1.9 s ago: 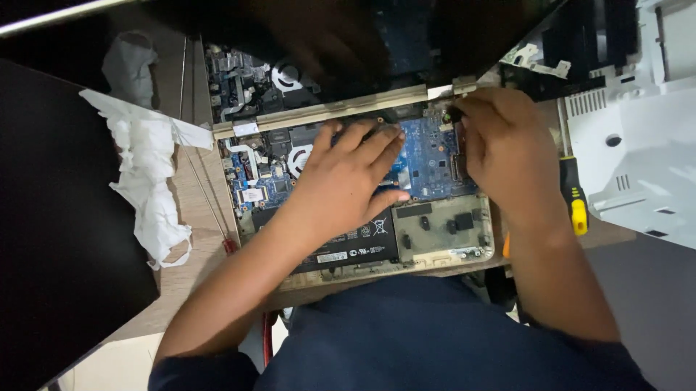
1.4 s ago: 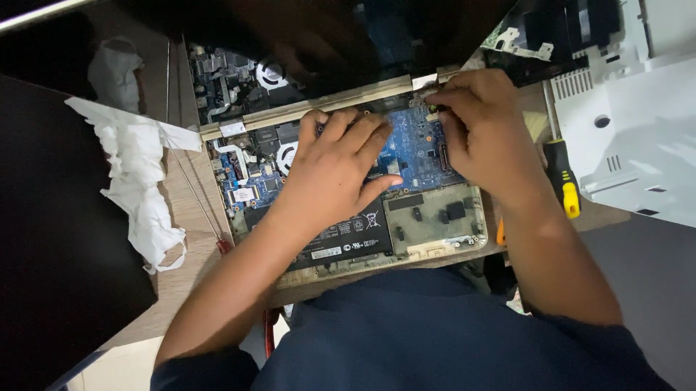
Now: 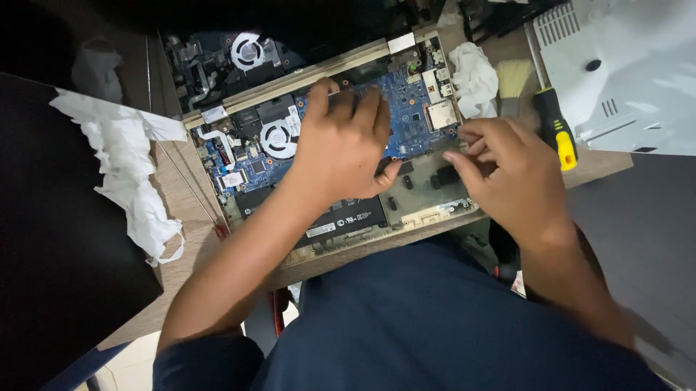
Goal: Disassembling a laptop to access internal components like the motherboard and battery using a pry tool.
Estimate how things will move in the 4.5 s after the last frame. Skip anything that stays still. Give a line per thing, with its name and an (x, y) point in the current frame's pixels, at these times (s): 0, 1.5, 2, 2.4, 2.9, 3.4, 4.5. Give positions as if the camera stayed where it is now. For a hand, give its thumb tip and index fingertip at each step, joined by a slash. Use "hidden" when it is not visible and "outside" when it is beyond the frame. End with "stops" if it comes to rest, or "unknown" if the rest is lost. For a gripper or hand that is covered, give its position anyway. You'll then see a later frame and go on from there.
black HP laptop battery: (326, 215) (310, 208) (307, 206) (307, 208) (306, 206) (308, 206) (314, 207)
blue motherboard with fan: (391, 122) (339, 122) stops
left hand: (398, 163)/(375, 104) (265, 254)/(234, 229) (254, 234)/(224, 197) (252, 233)/(226, 198) (252, 234)/(225, 199) (235, 227)/(228, 200) (238, 181)/(225, 207)
right hand: (448, 157)/(460, 131) (376, 222)/(368, 176) (380, 208)/(372, 157) (391, 201)/(373, 160) (391, 187)/(372, 160) (381, 179)/(375, 164) (368, 163)/(371, 167)

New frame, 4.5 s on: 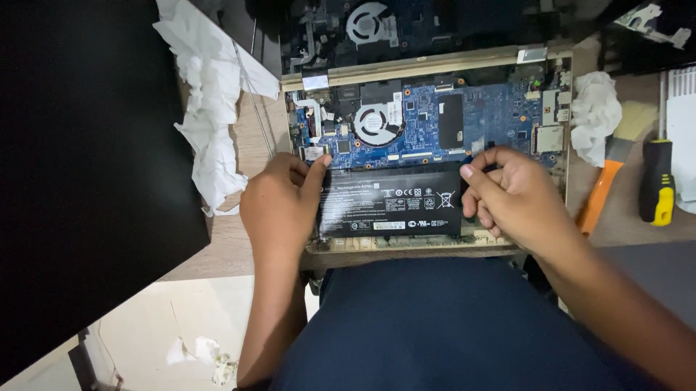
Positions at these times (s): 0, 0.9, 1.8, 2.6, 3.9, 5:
black HP laptop battery: (389, 202) (386, 210) (404, 229) stops
left hand: (325, 159)/(303, 181) (320, 196)/(302, 194) (364, 205)/(351, 194) (366, 175)/(344, 142) (353, 168)/(325, 134) (351, 171)/(319, 137)
right hand: (464, 172)/(464, 177) (469, 187)/(473, 180) (500, 194)/(518, 187) (543, 175)/(546, 160) (546, 172)/(559, 151) (520, 184)/(533, 195)

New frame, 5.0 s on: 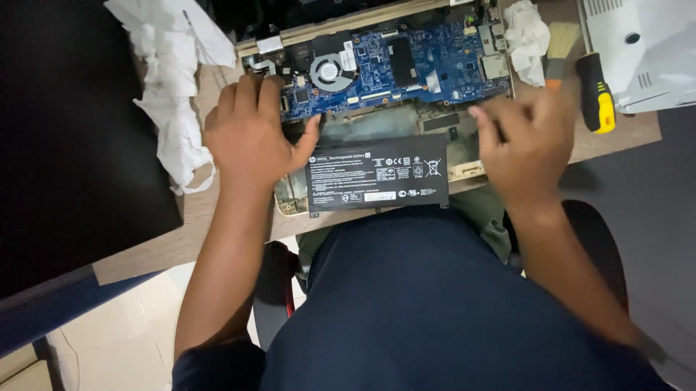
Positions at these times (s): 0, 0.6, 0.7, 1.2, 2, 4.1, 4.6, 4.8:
blue motherboard with fan: (394, 65) (393, 65) (393, 67) (392, 68) (391, 66) (383, 76) stops
left hand: (313, 112)/(277, 82) (313, 115)/(276, 89) (313, 116)/(277, 88) (311, 113)/(275, 85) (307, 113)/(269, 88) (356, 131)/(371, 100) (357, 109)/(367, 96) (349, 104)/(366, 93)
right hand: (473, 109)/(486, 113) (442, 125)/(439, 114) (448, 122)/(439, 114) (447, 107)/(448, 135) (445, 115)/(430, 108) unknown

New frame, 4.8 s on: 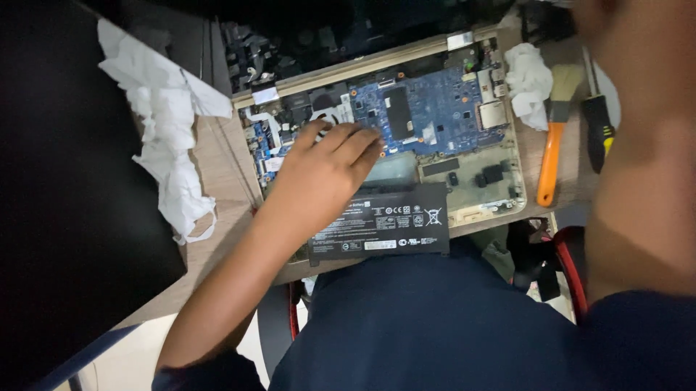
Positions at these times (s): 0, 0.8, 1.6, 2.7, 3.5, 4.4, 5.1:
left hand: (358, 158)/(374, 147) (284, 179)/(249, 138) (300, 183)/(279, 123) (311, 172)/(295, 128) (333, 171)/(297, 125) (335, 166)/(297, 126) (328, 174)/(297, 137)

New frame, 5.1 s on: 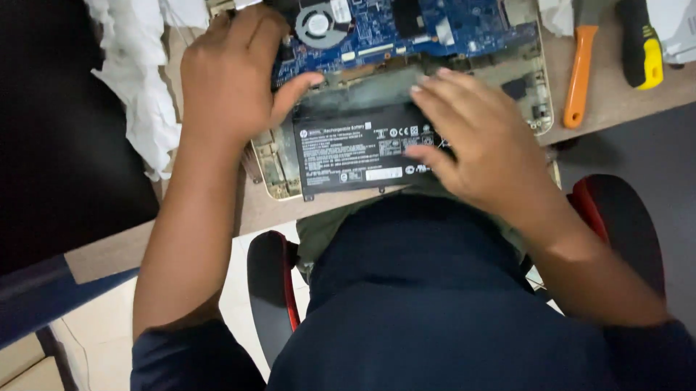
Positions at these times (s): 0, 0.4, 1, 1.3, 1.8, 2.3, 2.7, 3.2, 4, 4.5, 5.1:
left hand: (319, 74)/(281, 31) (322, 81)/(278, 32) (321, 90)/(280, 30) (320, 89)/(279, 29) (321, 86)/(278, 25) (322, 83)/(279, 24) (321, 82)/(282, 28) (314, 86)/(282, 28) (312, 76)/(270, 30) stops
right hand: (416, 138)/(424, 91) (492, 58)/(523, 19) outside outside outside outside outside outside (481, 68)/outside (509, 65)/outside (512, 58)/(535, 29)

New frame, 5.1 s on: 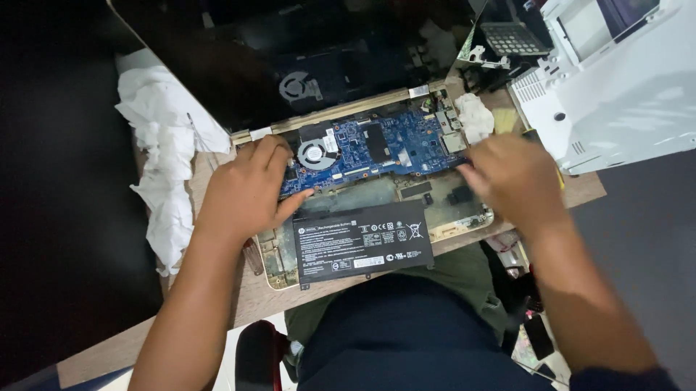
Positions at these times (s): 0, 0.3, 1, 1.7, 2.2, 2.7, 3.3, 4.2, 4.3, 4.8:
blue motherboard with fan: (369, 146) (368, 143) (371, 143) (364, 143) (354, 151) (350, 151) (348, 153) (368, 152) stops
left hand: (310, 190)/(281, 156) (310, 192)/(285, 156) (314, 187)/(293, 154) (300, 192)/(280, 151) (302, 196)/(281, 155) (285, 208)/(258, 143) (281, 205)/(245, 149) (262, 211)/(233, 158) (258, 212)/(233, 160) (258, 218)/(237, 157)
right hand: (457, 172)/(468, 154) (458, 159)/(461, 151) (465, 155)/(464, 150) (454, 163)/(457, 149) (356, 196)/(338, 146) (348, 193)/(317, 133) (346, 191)/(317, 124) (316, 202)/(293, 158) stops

